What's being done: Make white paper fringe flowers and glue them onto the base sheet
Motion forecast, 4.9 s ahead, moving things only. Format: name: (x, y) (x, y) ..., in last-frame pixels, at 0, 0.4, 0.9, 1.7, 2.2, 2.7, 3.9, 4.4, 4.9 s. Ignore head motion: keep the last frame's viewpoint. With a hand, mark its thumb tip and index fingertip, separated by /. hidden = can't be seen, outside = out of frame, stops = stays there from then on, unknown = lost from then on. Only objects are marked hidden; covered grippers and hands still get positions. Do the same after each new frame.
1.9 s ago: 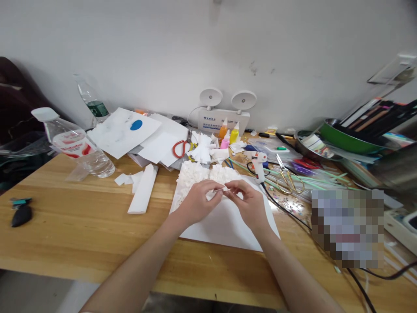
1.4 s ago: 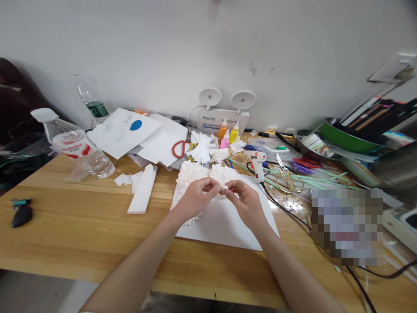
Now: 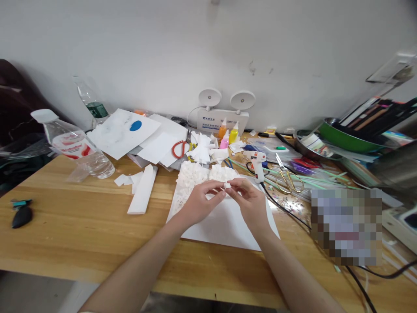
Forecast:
white hot glue gun: (257, 161) (257, 161) (257, 161) (257, 161) (257, 161) (257, 161) (273, 155) (274, 177) (266, 186)
small rolled white paper fringe piece: (226, 185) (229, 185) (228, 188) (230, 190) (228, 187) (226, 190) (213, 178) (210, 183) (212, 177)
left hand: (227, 192)/(231, 189) (229, 191)/(228, 187) (226, 186)/(226, 193) (230, 193)/(230, 197) (227, 191)/(226, 192) (226, 194)/(226, 193) (210, 175)/(210, 175) (206, 172)/(208, 173) (212, 174)/(211, 177)
right hand: (228, 189)/(229, 184) (230, 188)/(232, 185) (228, 192)/(229, 189) (231, 195)/(228, 189) (228, 192)/(228, 184) (229, 192)/(229, 191) (261, 159)/(262, 165) (259, 187)/(253, 191) (251, 194)/(249, 202)

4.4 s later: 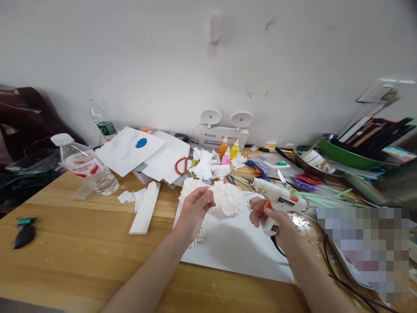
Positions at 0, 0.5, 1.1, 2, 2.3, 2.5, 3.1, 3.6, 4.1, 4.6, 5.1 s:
white hot glue gun: (277, 197) (269, 208) (263, 209) (263, 209) (264, 206) (265, 207) (264, 208) (264, 209) (264, 208) (266, 208) (272, 197)
small rolled white paper fringe piece: (214, 203) (216, 197) (221, 200) (222, 200) (221, 198) (221, 198) (221, 199) (220, 200) (221, 200) (221, 200) (219, 197)
left hand: (210, 192)/(212, 193) (216, 194)/(215, 196) (220, 198)/(219, 200) (220, 198)/(219, 200) (220, 197)/(219, 200) (220, 198)/(219, 201) (219, 196)/(218, 198) stops
right hand: (263, 208)/(257, 211) (255, 215)/(254, 223) (252, 219)/(254, 228) (254, 223)/(257, 231) (254, 221)/(256, 229) (254, 220)/(257, 229) (253, 223)/(258, 232) (253, 223)/(257, 232) (253, 222)/(258, 232) (254, 220)/(258, 230) (257, 201)/(256, 202)

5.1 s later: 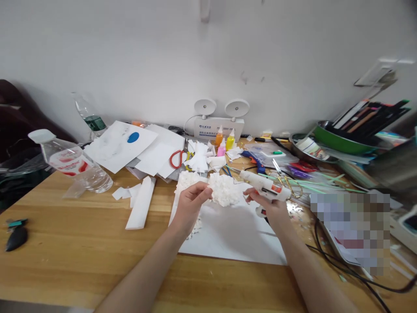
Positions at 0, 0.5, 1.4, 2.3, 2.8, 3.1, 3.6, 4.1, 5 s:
white hot glue gun: (266, 187) (255, 166) (259, 169) stops
small rolled white paper fringe piece: (212, 190) (209, 188) hidden hidden hidden hidden (182, 202) stops
left hand: (211, 189)/(211, 192) (206, 188)/(207, 193) (176, 205)/(178, 203) (177, 205)/(180, 207) (179, 204)/(181, 208) (178, 204)/(182, 207) (179, 205)/(182, 205) (177, 204)/(181, 203) (175, 210)/(180, 205)
right hand: (251, 192)/(250, 193) (247, 169)/(253, 171) (281, 186)/(282, 179) (283, 186)/(279, 181) (284, 186)/(280, 180) (284, 186)/(280, 181) (281, 186)/(277, 181) stops

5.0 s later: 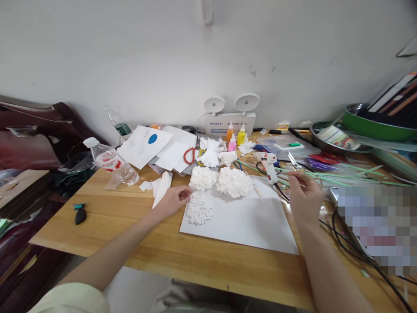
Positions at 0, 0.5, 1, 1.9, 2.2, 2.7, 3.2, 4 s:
white hot glue gun: (268, 161) (268, 161) (253, 174) (223, 200) (214, 199) (207, 197) (205, 193) (205, 192)

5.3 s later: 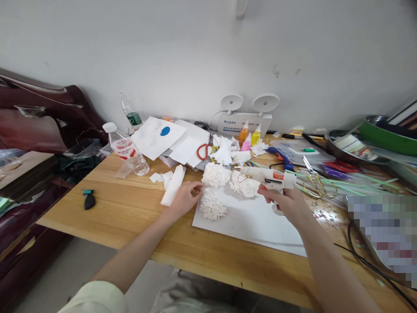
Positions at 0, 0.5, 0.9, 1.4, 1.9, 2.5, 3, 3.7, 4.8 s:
white hot glue gun: (270, 179) (290, 177) (323, 175) (290, 160) (285, 161) stops
left hand: (201, 192)/(205, 186) (201, 193)/(205, 188) (202, 192)/(205, 190) (200, 187)/(202, 185) (197, 184)/(201, 184) (197, 183)/(201, 182) (198, 183)/(202, 183) (198, 182)/(201, 182) outside
right hand: (260, 189)/(265, 194) (273, 186)/(281, 195) (300, 178)/(295, 181) (283, 166)/(283, 170) (284, 166)/(292, 166) (252, 178)/(247, 177) (255, 172)/(253, 175) (343, 171)/(346, 171) (287, 205)/(285, 209)

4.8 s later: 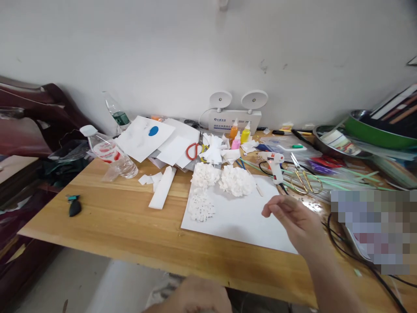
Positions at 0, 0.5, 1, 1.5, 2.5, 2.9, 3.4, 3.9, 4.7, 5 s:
right hand: (270, 206)/(268, 210) (211, 225)/(210, 224) (223, 235)/(221, 240) (249, 271)/(248, 278) (235, 237)/(233, 242) (238, 241)/(235, 252) (249, 220)/(246, 223) (240, 219)/(240, 208) (277, 235)/(276, 234) (286, 222)/(277, 221)

